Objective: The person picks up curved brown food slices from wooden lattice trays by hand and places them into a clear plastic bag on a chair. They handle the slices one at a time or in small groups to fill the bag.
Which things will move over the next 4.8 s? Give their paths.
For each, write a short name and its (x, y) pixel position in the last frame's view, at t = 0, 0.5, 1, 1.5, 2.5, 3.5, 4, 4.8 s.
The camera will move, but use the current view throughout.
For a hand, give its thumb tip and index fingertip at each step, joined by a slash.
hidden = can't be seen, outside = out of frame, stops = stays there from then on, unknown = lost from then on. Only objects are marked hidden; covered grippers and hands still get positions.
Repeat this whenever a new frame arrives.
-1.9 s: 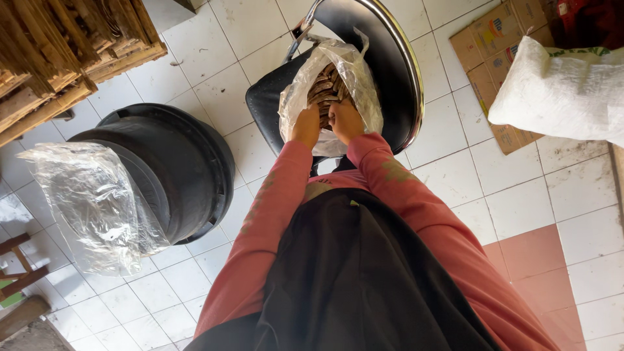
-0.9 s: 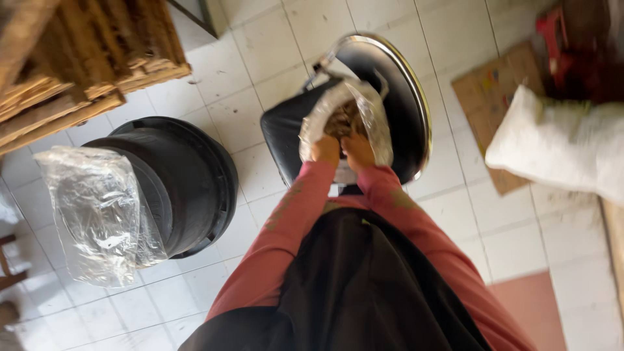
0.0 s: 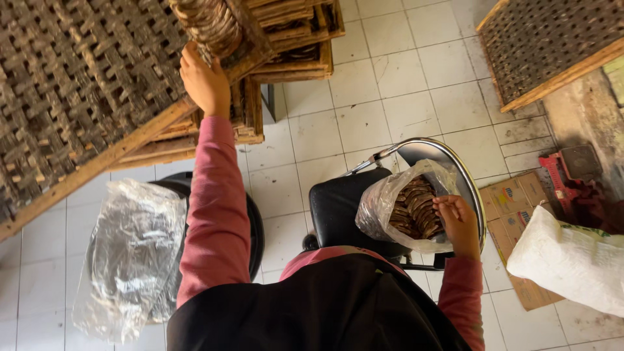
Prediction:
clear plastic bag of brown slices: (407, 207) (407, 200) (415, 201) (432, 242) (415, 241) (416, 243) (424, 245) (418, 240)
small bunch of curved brown slices: hidden (207, 50) (277, 70) (442, 231) (394, 255) (398, 261) (413, 250) (405, 265)
left hand: (216, 58)/(193, 43) (214, 57)/(198, 45) (281, 76)/(281, 64) (450, 253)/(453, 213) (400, 268)/(367, 257) (397, 279)/(380, 251) (431, 270)/(432, 252) (422, 312)/(426, 275)
right hand: (442, 204)/(439, 201) (433, 204)/(431, 201) (426, 196)/(428, 188) (442, 234)/(441, 227) (398, 254)/(396, 249) (402, 264)/(401, 260) (401, 254)/(404, 253) (407, 260)/(400, 253)

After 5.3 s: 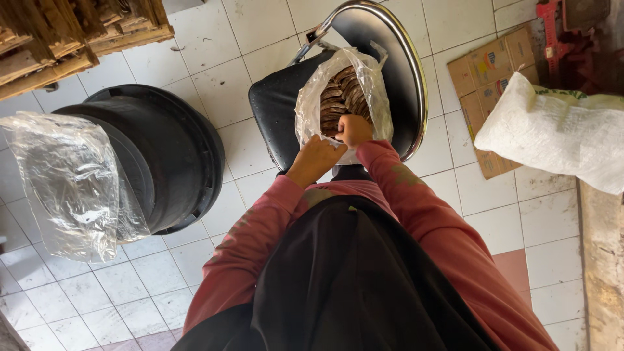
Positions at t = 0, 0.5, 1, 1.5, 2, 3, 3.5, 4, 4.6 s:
clear plastic bag of brown slices: (343, 103) (352, 104) (346, 102) (343, 85) (311, 63) (326, 86) (332, 61) (314, 94) (257, 109)
curved brown slice: hidden hidden hidden outside outside (315, 117) hidden hidden hidden
left hand: (334, 155)/(339, 152) (341, 164)/(351, 151) outside outside outside (311, 136)/(310, 138) (325, 123)/(331, 116) outside outside
right hand: (338, 138)/(342, 131) (343, 132)/(344, 129) (345, 114)/(348, 110) (340, 104)/(344, 102) (336, 45)/(336, 35) (323, 130)/(324, 117) (325, 100)/(327, 103) (299, 55)/(305, 53) outside

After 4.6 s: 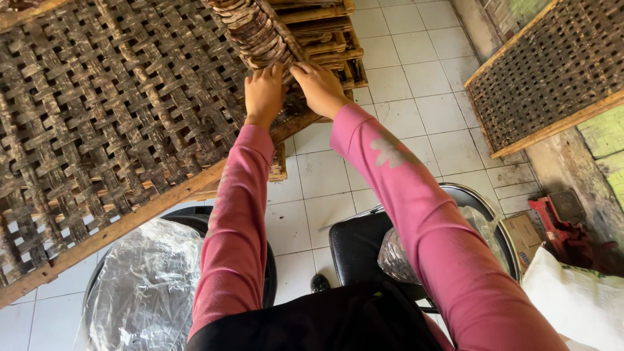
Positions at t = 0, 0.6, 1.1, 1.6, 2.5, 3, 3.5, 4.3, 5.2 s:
clear plastic bag of brown slices: (414, 252) (414, 252) (414, 252) (407, 215) (436, 204) (447, 206) (453, 208) (444, 211) (441, 209)
few curved brown slices: (273, 64) (285, 98) (342, 150) (400, 173) (438, 177) (452, 174) (433, 191) (444, 192) (428, 179)
curved brown slice: hidden hidden (371, 151) (406, 213) hidden hidden hidden hidden hidden
left hand: (281, 88)/(278, 66) (289, 111)/(284, 84) (340, 153)/(340, 139) (397, 177)/(397, 166) (436, 182)/(439, 172) (450, 179)/(453, 169) (448, 193)/(444, 183) (441, 195)/(440, 187) (422, 201)/(425, 175)
right hand: (306, 86)/(294, 70) (298, 104)/(299, 96) (375, 157)/(380, 151) (413, 219)/(412, 217) (412, 185)/(409, 184) (413, 182)/(410, 180) (432, 204)/(427, 199) (412, 193)/(412, 193) (407, 197)/(410, 194)

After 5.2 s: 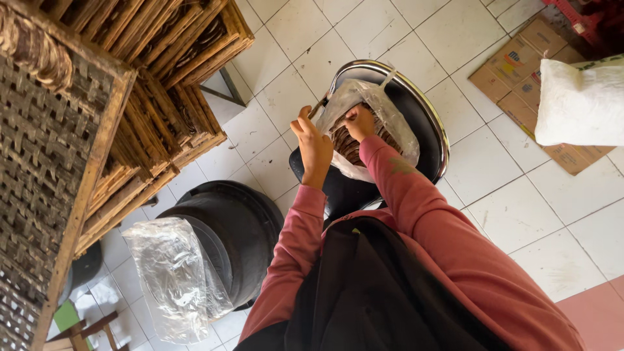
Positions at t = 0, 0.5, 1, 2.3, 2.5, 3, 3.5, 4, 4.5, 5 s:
clear plastic bag of brown slices: (367, 130) (363, 128) (363, 128) (366, 133) (369, 130) (370, 143) (339, 188) (319, 183) (328, 182) (319, 184)
handful of curved brown slices: hidden hidden hidden hidden hidden hidden (62, 50) (60, 30) (69, 43) (72, 78)
left hand: (318, 137)/(307, 107) (319, 134)/(307, 105) (320, 119)/(315, 105) (360, 129)/(373, 118) (351, 124)/(362, 107) (286, 98)/(288, 82) (93, 57)/(71, 36) (102, 35)/(65, 16) (107, 66)/(90, 48) (92, 84)/(76, 75)
right hand: (344, 120)/(346, 116) (335, 121)/(343, 112) (342, 110)/(345, 104) (334, 129)/(337, 127) (334, 129)/(339, 129) (344, 137)/(345, 143) (370, 168)/(367, 167) (359, 174)/(355, 171) (368, 182)/(363, 181) (354, 187)/(349, 188)

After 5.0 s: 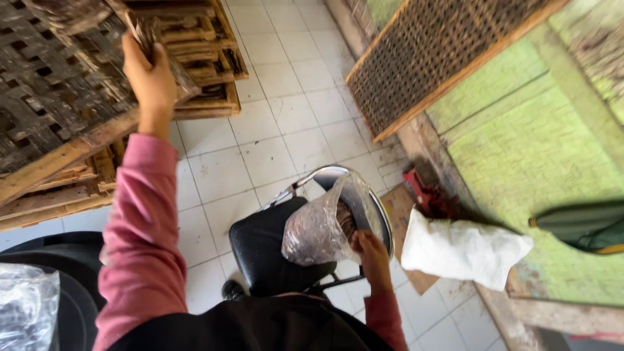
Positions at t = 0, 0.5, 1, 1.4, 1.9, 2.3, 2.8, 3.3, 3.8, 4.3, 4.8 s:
clear plastic bag of brown slices: (328, 224) (313, 248) (320, 276) (313, 253) (311, 234) (318, 235) (313, 242) (313, 238) (316, 236) (315, 241) (312, 235)
handful of curved brown slices: (143, 35) (326, 224) (315, 246) (286, 249) (303, 241) (295, 236) (313, 236) (300, 238) stops
left hand: (160, 51)/(150, 35) (337, 230)/(334, 220) (318, 248)/(314, 243) (294, 255)/(291, 254) (313, 242)/(307, 240) (305, 240)/(301, 233) (324, 240)/(315, 235) (304, 245)/(295, 242) (304, 251)/(300, 246) stops
right hand: (364, 232)/(356, 232) (344, 228)/(339, 221) (327, 265)/(322, 252) (306, 244)/(302, 241) (289, 224)/(292, 219) (301, 224)/(304, 221) (327, 221)/(319, 224) (314, 234)/(312, 231) (315, 219)/(315, 218) (307, 234)/(308, 237) (317, 224)/(312, 219)

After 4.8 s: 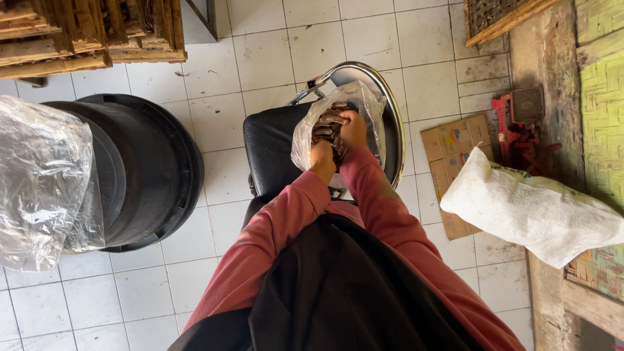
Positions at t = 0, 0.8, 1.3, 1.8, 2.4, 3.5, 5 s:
clear plastic bag of brown slices: (338, 130) (334, 130) (335, 132) (335, 129) (345, 127) (360, 144) (179, 105)
left hand: (324, 142)/(319, 141) (328, 141)/(326, 141) (329, 141)/(327, 142) (314, 130)/(324, 131) (313, 138)/(323, 137) (345, 140)/(355, 134) outside
right hand: (345, 118)/(341, 112) (353, 111)/(351, 113) (350, 117)/(352, 115) (324, 122)/(325, 121) (323, 125)/(325, 120) (333, 140)/(331, 137) (50, 49)/outside

